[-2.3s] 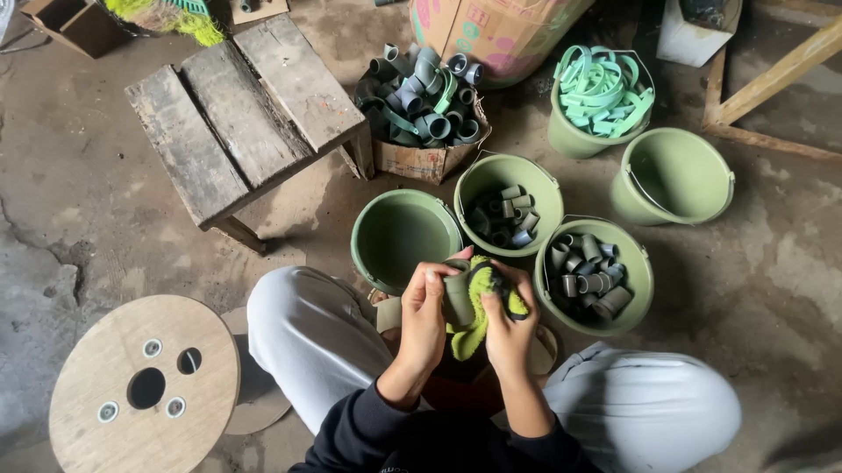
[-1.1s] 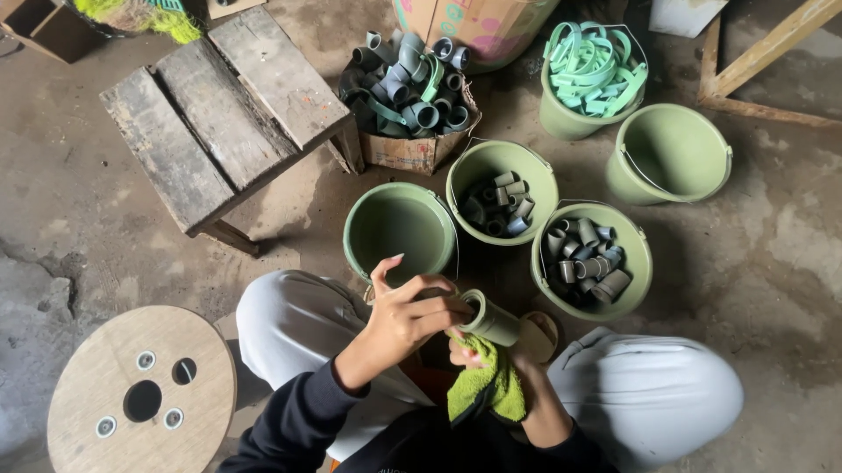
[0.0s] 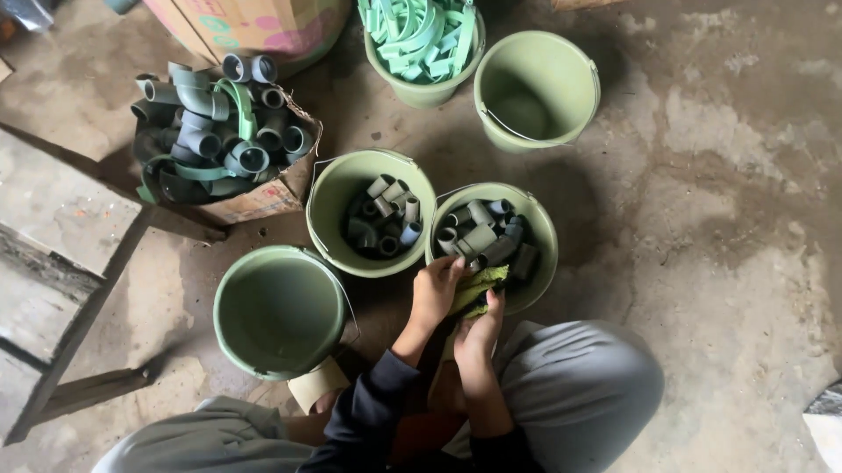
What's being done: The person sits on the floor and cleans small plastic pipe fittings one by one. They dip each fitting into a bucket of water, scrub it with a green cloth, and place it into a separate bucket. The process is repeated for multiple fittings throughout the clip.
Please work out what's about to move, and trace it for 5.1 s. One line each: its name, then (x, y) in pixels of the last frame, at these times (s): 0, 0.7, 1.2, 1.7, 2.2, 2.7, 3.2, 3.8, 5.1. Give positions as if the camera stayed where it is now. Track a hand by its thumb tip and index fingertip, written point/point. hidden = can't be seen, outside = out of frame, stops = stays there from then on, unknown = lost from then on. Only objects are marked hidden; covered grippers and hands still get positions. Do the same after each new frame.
blue-gray threaded pipe fitting: (410, 234) (410, 234) (370, 247) (318, 264) (267, 317) (287, 303) (297, 298) (291, 300) (289, 299)
left hand: (465, 260)/(463, 263) (391, 243)/(397, 237) (399, 239)/(405, 230) (278, 281)/(282, 268) (259, 314)/(252, 311) (276, 308)/(276, 308) (277, 303)/(285, 314) (275, 300)/(280, 307) (279, 299)/(281, 303)
right hand: (492, 286)/(489, 280) (431, 246)/(427, 227) (403, 229)/(405, 227) (320, 270)/(317, 250) (273, 313)/(277, 313) (267, 298)/(267, 299) (286, 301)/(300, 293) (280, 303)/(291, 300) (275, 296)/(297, 306)

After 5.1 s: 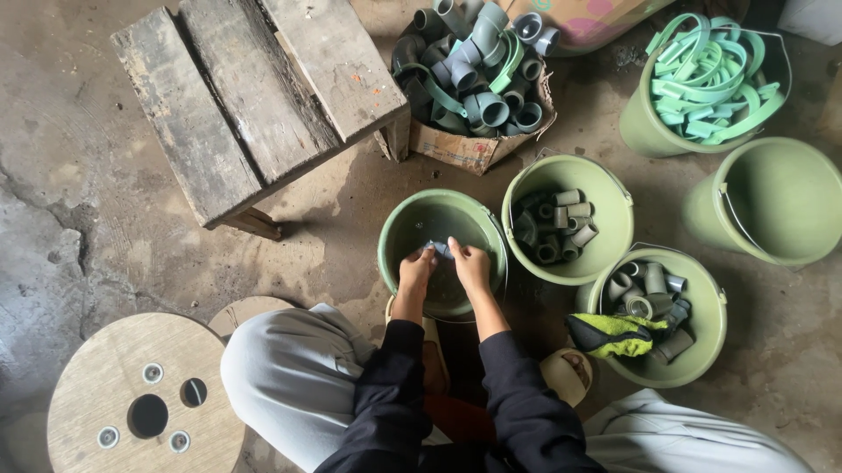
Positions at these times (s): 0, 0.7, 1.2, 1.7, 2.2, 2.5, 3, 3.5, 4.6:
right hand: (446, 242)/(453, 260) (445, 255)/(444, 249) (437, 252)/(441, 249) (441, 244)/(451, 233) (441, 248)/(445, 239) (442, 249)/(447, 243) (435, 261)/(439, 236) (442, 255)/(446, 244) (442, 245)/(441, 226)

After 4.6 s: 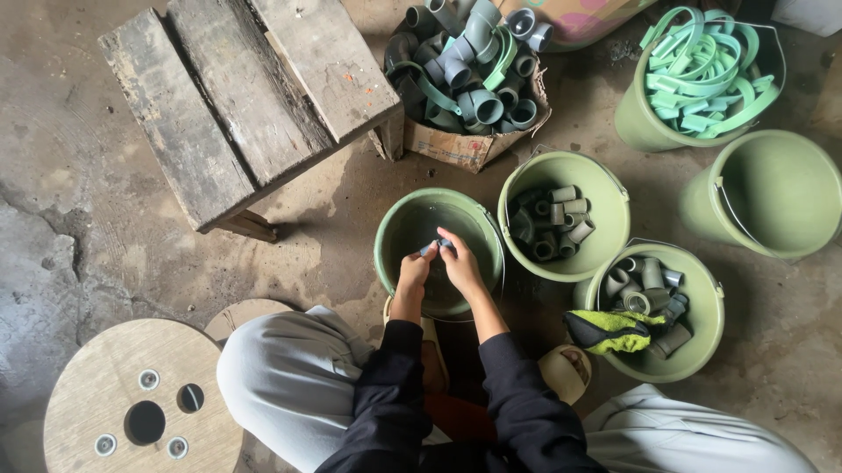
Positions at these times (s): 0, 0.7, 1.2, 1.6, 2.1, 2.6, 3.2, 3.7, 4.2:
blue-gray threaded pipe fitting: (438, 246) (436, 253) (438, 252) (498, 258) (485, 262) (472, 293) (483, 273) (472, 298) (552, 306)
left hand: (436, 243)/(436, 252) (433, 240)/(425, 258) (446, 252)/(427, 247) (486, 272)/(481, 251) (451, 278)/(455, 263) (461, 299)/(460, 279) (466, 313)/(475, 291) (462, 302)/(466, 283) (563, 310)/(546, 295)
right hand: (439, 246)/(437, 227) (439, 263)/(436, 242) (442, 267)/(448, 243) (482, 270)/(497, 241) (474, 278)/(487, 254) (466, 290)/(477, 265) (470, 287)/(486, 260) (464, 299)/(480, 278) (572, 327)/(579, 301)

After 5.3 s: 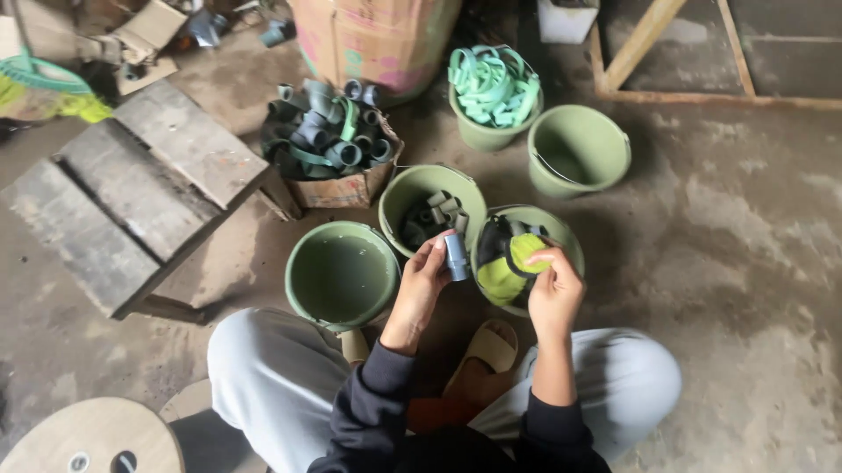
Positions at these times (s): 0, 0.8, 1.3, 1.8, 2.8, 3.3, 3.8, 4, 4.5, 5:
lime green cloth: (508, 263) (415, 304) (409, 298) (384, 315) (394, 309) (384, 308) (388, 312) (389, 306) (387, 311) (394, 301)
blue-gray threaded pipe fitting: (455, 256) (397, 284) (377, 285) (361, 288) (362, 310) (347, 312) (347, 304) (353, 307) (354, 299) (365, 320)
left hand: (442, 240)/(454, 233) (379, 265)/(398, 255) (355, 269)/(379, 254) (348, 283)/(390, 273) (324, 301)/(353, 259) (304, 317)/(355, 292) (305, 308)/(345, 279) (315, 305)/(356, 283) (323, 280)/(342, 268) (328, 296)/(361, 307)
right hand: (548, 266)/(527, 263) (444, 266)/(439, 282) (410, 294)/(423, 271) (376, 329)/(365, 326) (390, 308)/(395, 290) (371, 324)/(378, 317) (377, 312)/(391, 294) (375, 314)/(391, 303) (376, 315)/(396, 304) (388, 298)/(402, 278)

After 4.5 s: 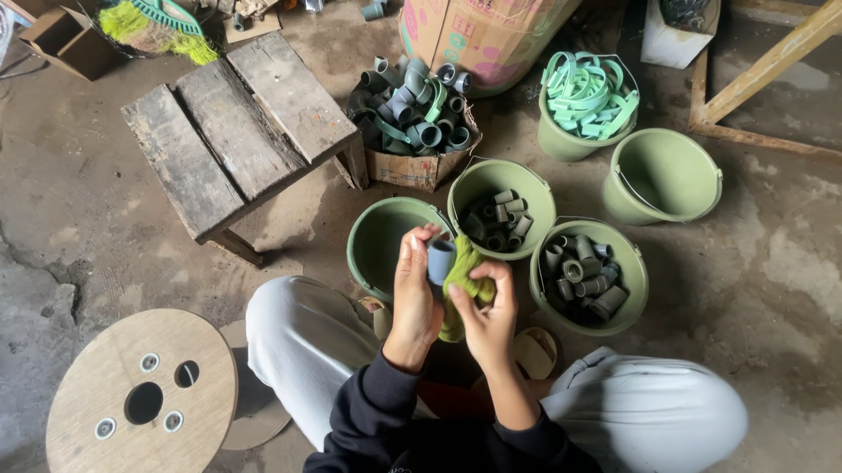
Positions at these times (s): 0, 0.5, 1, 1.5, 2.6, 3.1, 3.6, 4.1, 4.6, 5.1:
lime green cloth: (463, 282) (472, 274) (452, 282) (456, 299) (473, 336) (510, 290) (472, 296) (477, 286) (492, 301) (461, 348)
blue-gray threaded pipe fitting: (441, 261) (450, 283) (423, 269) (425, 269) (457, 272) (429, 276) (434, 281) (429, 295) (453, 307) (461, 316)
left hand: (417, 237)/(435, 229) (421, 253)/(447, 270) (395, 257)/(430, 262) (388, 240)/(421, 263) (435, 269)/(441, 276) (405, 252)/(423, 250) (463, 279)/(457, 266) (463, 298)/(458, 287) (407, 272)/(448, 260) (423, 259)/(440, 258)
right hand: (453, 283)/(474, 277) (470, 269)/(484, 254) (445, 294)/(456, 289) (447, 291)/(461, 268) (485, 297)/(477, 288) (543, 280)/(538, 243) (477, 309)/(492, 257) (511, 279)/(504, 246) (490, 295)/(500, 272) (464, 329)/(482, 267)

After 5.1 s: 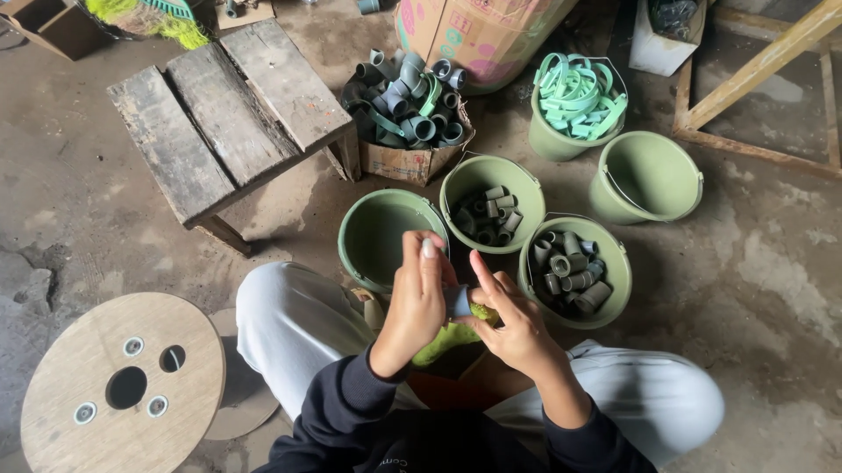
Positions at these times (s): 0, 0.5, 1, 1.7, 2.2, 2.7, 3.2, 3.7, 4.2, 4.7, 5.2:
lime green cloth: (455, 334) (468, 326) (453, 326) (469, 301) (459, 309) (465, 319) (498, 280) (466, 326) (487, 289) (462, 324) (496, 285)
blue-gray threaded pipe fitting: (457, 302) (444, 289) (468, 281) (481, 269) (477, 274) (483, 274) (478, 276) (486, 279) (472, 274) stops
left hand: (420, 245)/(437, 245) (437, 221)/(450, 233) (459, 229)/(464, 234) (464, 279)/(459, 263) (451, 261)/(455, 260) (466, 289)/(462, 276) (450, 265)/(456, 271) (468, 288)/(471, 272) (458, 277)/(454, 264) (470, 288)/(474, 271) (466, 278)/(464, 258)
right hand: (458, 315)/(478, 255) (475, 322)/(483, 253) (452, 304)/(492, 240) (472, 292)/(520, 241) (470, 298)/(507, 254) (476, 285)/(504, 247) (470, 289)/(502, 265) (490, 292)/(511, 262) (462, 295)/(498, 260) (495, 278)/(500, 255) (473, 294)/(504, 256)

